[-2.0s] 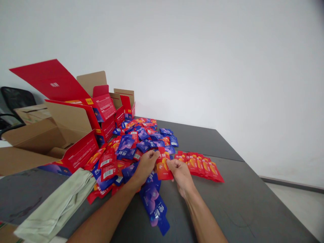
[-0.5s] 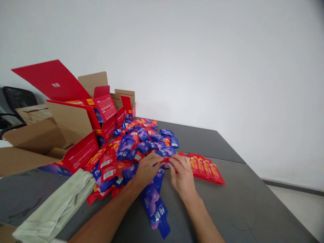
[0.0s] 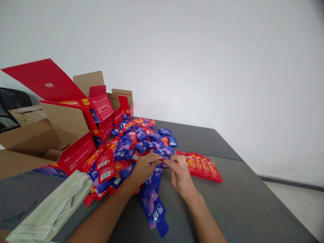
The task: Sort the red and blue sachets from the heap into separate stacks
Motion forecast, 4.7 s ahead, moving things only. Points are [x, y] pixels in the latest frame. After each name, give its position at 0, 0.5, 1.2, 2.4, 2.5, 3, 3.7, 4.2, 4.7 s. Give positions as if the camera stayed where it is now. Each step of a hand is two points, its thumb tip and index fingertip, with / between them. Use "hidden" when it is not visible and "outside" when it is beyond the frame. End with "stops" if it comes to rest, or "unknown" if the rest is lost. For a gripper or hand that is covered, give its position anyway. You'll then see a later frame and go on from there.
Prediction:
red sachet: [163, 159] [164, 165] [161, 178] [158, 162] [162, 165] [164, 166] [162, 174] stops
left hand: [160, 161]/[165, 159] [162, 162]/[165, 164] [166, 162]/[163, 169] [158, 154]/[159, 158] [162, 157]/[161, 162] [157, 152]/[160, 153] [163, 157]/[161, 166] stops
right hand: [173, 166]/[163, 162] [170, 166]/[167, 165] [167, 163]/[166, 166] [169, 162]/[166, 162] [172, 158]/[171, 156] [169, 160]/[163, 159] [168, 163]/[168, 168] stops

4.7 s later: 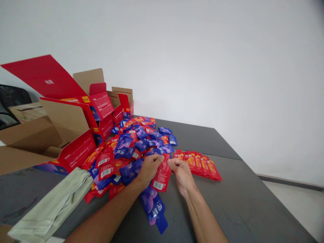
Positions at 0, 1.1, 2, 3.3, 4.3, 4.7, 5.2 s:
red sachet: [162, 174] [167, 176] [184, 158] [181, 158] stops
red sachet: hidden hidden hidden hidden [132, 140] [139, 144] [157, 158]
left hand: [164, 156]/[163, 164] [168, 161]/[166, 169] [184, 166]/[189, 157] [180, 171]/[181, 159] [136, 152]/[137, 150] [140, 153]/[142, 148] [155, 151]/[154, 144]
right hand: [169, 159]/[168, 165] [173, 157]/[172, 164] [192, 166]/[187, 158] [187, 170]/[183, 159] [150, 162]/[146, 158] [153, 163]/[148, 159] [167, 157]/[168, 149]

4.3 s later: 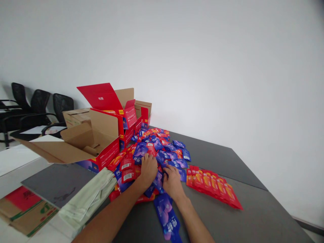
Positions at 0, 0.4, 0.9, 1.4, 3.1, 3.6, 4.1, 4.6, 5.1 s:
red sachet: [151, 150] [157, 155] [174, 170] [181, 171] [223, 186] [218, 186] [218, 184] [223, 188] [223, 188]
left hand: [154, 162]/[155, 160] [157, 164]/[159, 159] [173, 164]/[172, 157] [182, 166]/[183, 169] [233, 201]/[225, 184] [230, 200]/[222, 185] [217, 196]/[211, 183] [167, 166]/[166, 164] [156, 163]/[156, 159]
right hand: [167, 174]/[163, 169] [170, 175]/[165, 170] [184, 172]/[185, 163] [188, 173]/[183, 176] [237, 204]/[234, 186] [234, 205]/[229, 188] [225, 192]/[220, 180] [181, 175]/[178, 169] [172, 174]/[167, 170]

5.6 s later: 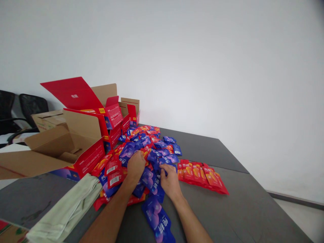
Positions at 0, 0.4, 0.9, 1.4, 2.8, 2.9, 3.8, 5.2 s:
red sachet: [145, 155] [162, 162] [162, 159] [163, 169] [197, 171] [201, 171] stops
left hand: [140, 154]/[142, 156] [160, 162]/[159, 165] [163, 173]/[163, 170] [166, 174]/[164, 171] [201, 186]/[200, 169] [203, 184]/[202, 169] [206, 182]/[205, 173] [140, 159]/[141, 157]
right hand: [163, 169]/[159, 166] [166, 164]/[164, 168] [165, 165]/[165, 168] [167, 165]/[165, 170] [204, 180]/[205, 172] [207, 183]/[209, 171] [214, 187]/[209, 176] [159, 170]/[153, 166]

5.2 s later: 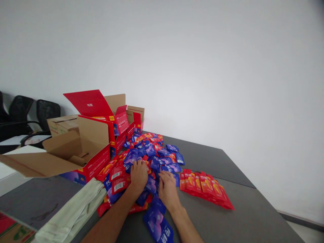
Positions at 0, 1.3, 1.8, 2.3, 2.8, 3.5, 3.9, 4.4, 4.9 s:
red sachet: [145, 165] [158, 182] [161, 189] [159, 188] [170, 174] [165, 170] [187, 174] [196, 180] [196, 180]
left hand: [143, 166]/[145, 164] [162, 168]/[159, 174] [165, 171]/[163, 177] [161, 165]/[157, 174] [170, 182]/[170, 172] [167, 175]/[163, 167] [184, 182]/[189, 173] [195, 187]/[198, 180] [196, 192]/[197, 182]
right hand: [162, 178]/[157, 174] [164, 175]/[163, 177] [166, 174]/[165, 179] [161, 178]/[162, 186] [174, 171]/[171, 177] [171, 175]/[173, 172] [192, 183]/[191, 173] [205, 191]/[200, 181] [204, 193]/[201, 184]

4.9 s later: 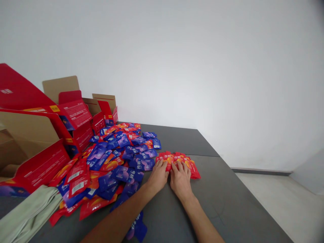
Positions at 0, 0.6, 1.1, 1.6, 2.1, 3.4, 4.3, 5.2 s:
red sachet: hidden hidden hidden [117, 156] [116, 158] [129, 166] [136, 163] [173, 159]
left hand: [167, 172]/[169, 163] [160, 173]/[165, 163] [121, 160]/[124, 160] [119, 161]/[118, 160] [117, 165]/[121, 165] [128, 151]/[128, 156] [137, 158]/[138, 159] [172, 169]/[175, 163]
right hand: [174, 171]/[172, 164] [165, 172]/[164, 163] [138, 168]/[135, 163] [133, 170]/[129, 165] [136, 168]/[132, 165] [133, 166]/[133, 172] [143, 165]/[144, 163] [177, 166]/[175, 164]

